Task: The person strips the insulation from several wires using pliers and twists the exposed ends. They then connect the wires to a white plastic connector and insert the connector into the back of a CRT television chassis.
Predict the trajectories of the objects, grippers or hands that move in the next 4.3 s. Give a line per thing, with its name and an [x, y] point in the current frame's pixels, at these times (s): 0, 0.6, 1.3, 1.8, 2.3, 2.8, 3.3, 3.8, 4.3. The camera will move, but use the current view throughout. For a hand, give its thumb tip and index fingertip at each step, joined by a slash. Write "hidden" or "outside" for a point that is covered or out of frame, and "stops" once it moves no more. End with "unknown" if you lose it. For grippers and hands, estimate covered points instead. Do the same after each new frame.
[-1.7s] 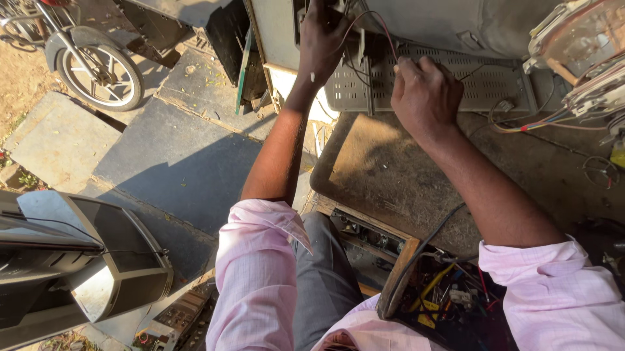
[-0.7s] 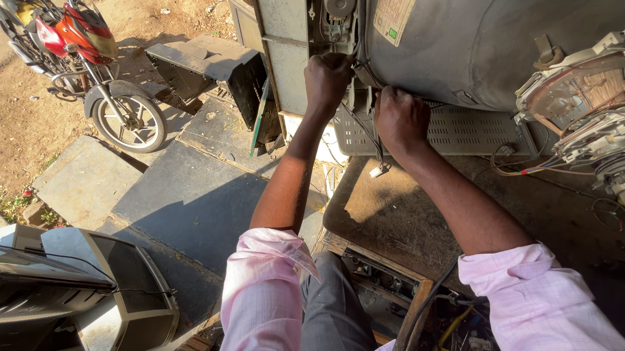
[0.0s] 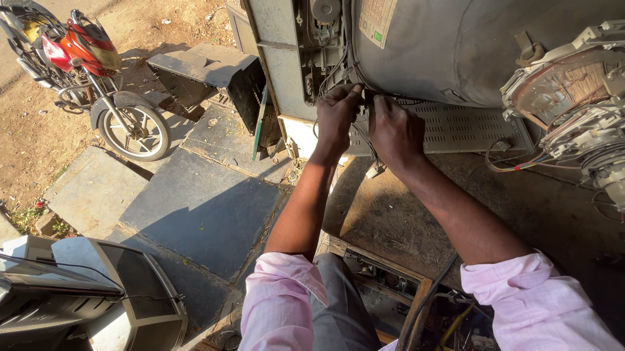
thin red wire: [332, 80] [326, 105] [330, 84] [328, 108] [333, 80] [328, 91] [331, 79] [333, 79] hidden
left hand: [359, 87]/[363, 87] [346, 54]/[347, 57] [359, 90]/[359, 79] [354, 56]/[355, 57] [355, 81]/[359, 83] [374, 104]/[371, 110] [354, 82]/[355, 74] [367, 78]/[352, 63] [359, 55]/[355, 53]
right hand: [375, 110]/[380, 101] [376, 121]/[388, 128] [376, 136]/[386, 140] [385, 136]/[399, 144] [385, 142]/[397, 147] [361, 93]/[371, 92] [372, 94]/[374, 90] [377, 104]/[376, 95] [366, 108]/[371, 97]

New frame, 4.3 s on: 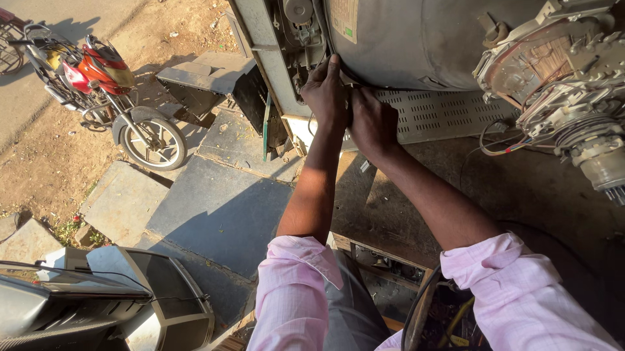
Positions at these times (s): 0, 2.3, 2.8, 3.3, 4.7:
grey wire with knotted white end: hidden hidden [328, 169] [301, 200] [320, 186]
right hand: [348, 101]/[351, 89] outside outside outside outside/[563, 340]

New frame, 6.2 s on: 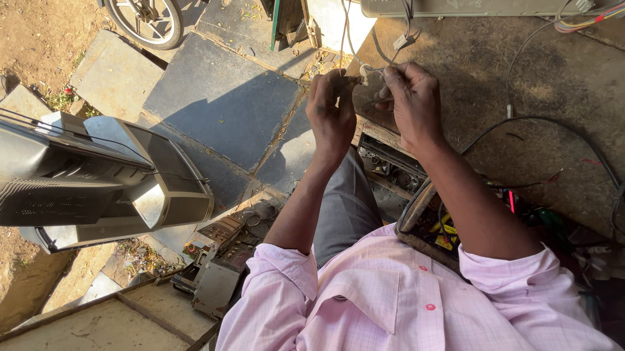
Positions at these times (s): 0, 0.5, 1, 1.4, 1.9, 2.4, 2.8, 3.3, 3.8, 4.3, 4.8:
thin red wire: [343, 39] [356, 29] [328, 14] [336, 22] [332, 26] [353, 30] [364, 64] [353, 86] [363, 91] [354, 84] [347, 101]
grey wire with knotted white end: [353, 49] [352, 45] [351, 35] [359, 38] [359, 43] [369, 39] [395, 41] hidden hidden hidden hidden
left hand: [349, 82]/[345, 73] [361, 84]/[357, 64] [362, 70]/[362, 63] [363, 71]/[352, 83] [360, 73]/[356, 78] [367, 72]/[368, 64] [366, 109]/[369, 97] [349, 115]/[351, 101] [363, 114]/[360, 107] [355, 116]/[354, 107] [345, 118]/[344, 109]
right hand: [387, 72]/[381, 79] [376, 69]/[372, 62] [379, 67]/[376, 60] [383, 68]/[381, 62] [378, 70]/[377, 61] [387, 60]/[385, 57] [423, 59]/[436, 36] [569, 164]/[570, 148] [558, 259]/[571, 252] [613, 261]/outside [622, 292]/outside

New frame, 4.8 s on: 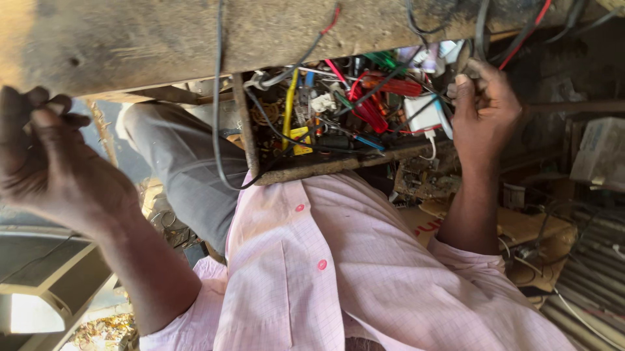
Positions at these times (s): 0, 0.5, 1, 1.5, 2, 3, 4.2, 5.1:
blue and orange handled pliers: [360, 138] [360, 138] [376, 120] [330, 86] [188, 45] [158, 24] [146, 29] [120, 28]
thin red wire: [9, 85] [39, 111] [27, 58] outside outside outside outside outside
left hand: [46, 109]/[24, 98] [52, 112]/[38, 107] [106, 80]/[65, 57] [117, 59]/[80, 26] [112, 59]/[69, 23] [105, 64]/[57, 25] [106, 62]/[56, 21] [91, 45]/[28, 2]
right hand: [460, 77]/[470, 63] [409, 104]/[413, 86] [382, 124]/[384, 116] [327, 94]/[331, 76] [194, 54]/[164, 43] [194, 16]/outside [173, 48]/[162, 16] [162, 45]/[91, 9]

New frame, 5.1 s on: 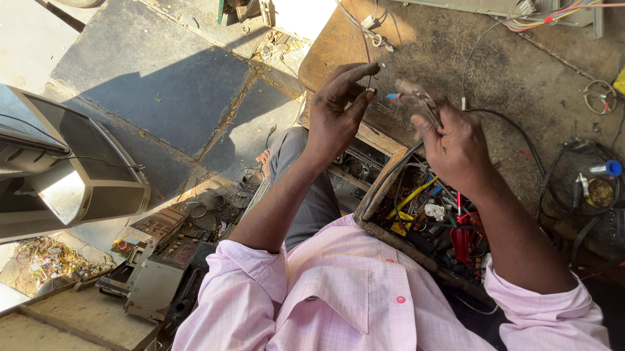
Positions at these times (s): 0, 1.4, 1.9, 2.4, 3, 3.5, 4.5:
blue and orange handled pliers: [418, 101] [404, 105] [419, 107] [453, 114] [418, 82] [422, 70] [426, 73]
thin red wire: [367, 49] [382, 49] [356, 47] [280, 32] [354, 37] [360, 26] outside
left hand: [372, 95]/[376, 67] [379, 103]/[389, 76] [371, 106]/[377, 73] [291, 58]/[293, 51] [368, 90]/[368, 82] [373, 81]/[371, 80] [383, 56]/[393, 49]
right hand: [416, 119]/[412, 88] [419, 122]/[412, 96] [425, 117]/[429, 107] [441, 122]/[446, 119] [378, 98]/[388, 86] [384, 82]/[394, 74] [418, 86]/[428, 60]

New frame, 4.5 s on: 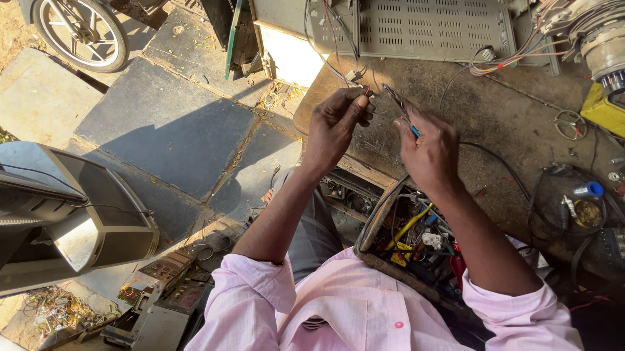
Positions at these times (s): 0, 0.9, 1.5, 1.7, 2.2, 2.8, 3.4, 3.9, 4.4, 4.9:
blue and orange handled pliers: [403, 113] [384, 152] [397, 114] [395, 113] [391, 109] [389, 109] [424, 127] [435, 119] [402, 116] [398, 116]
thin red wire: [337, 49] [346, 54] [347, 57] [347, 57] [342, 57] [349, 57] [342, 58] [349, 61] [353, 61] [355, 62]
left hand: [363, 102]/[372, 95] [369, 102]/[373, 92] [374, 109]/[381, 102] [374, 107]/[381, 102] [383, 110]/[379, 98] [394, 120]/[366, 113] [373, 110]/[374, 89] [380, 114]/[382, 105] stops
right hand: [398, 124]/[404, 102] [370, 159]/[367, 131] [404, 133]/[405, 103] [404, 131]/[403, 108] [404, 127]/[404, 114] [395, 125]/[397, 119] [418, 117]/[409, 121] [415, 133]/[418, 121] [410, 136]/[414, 107] [407, 134]/[409, 118]

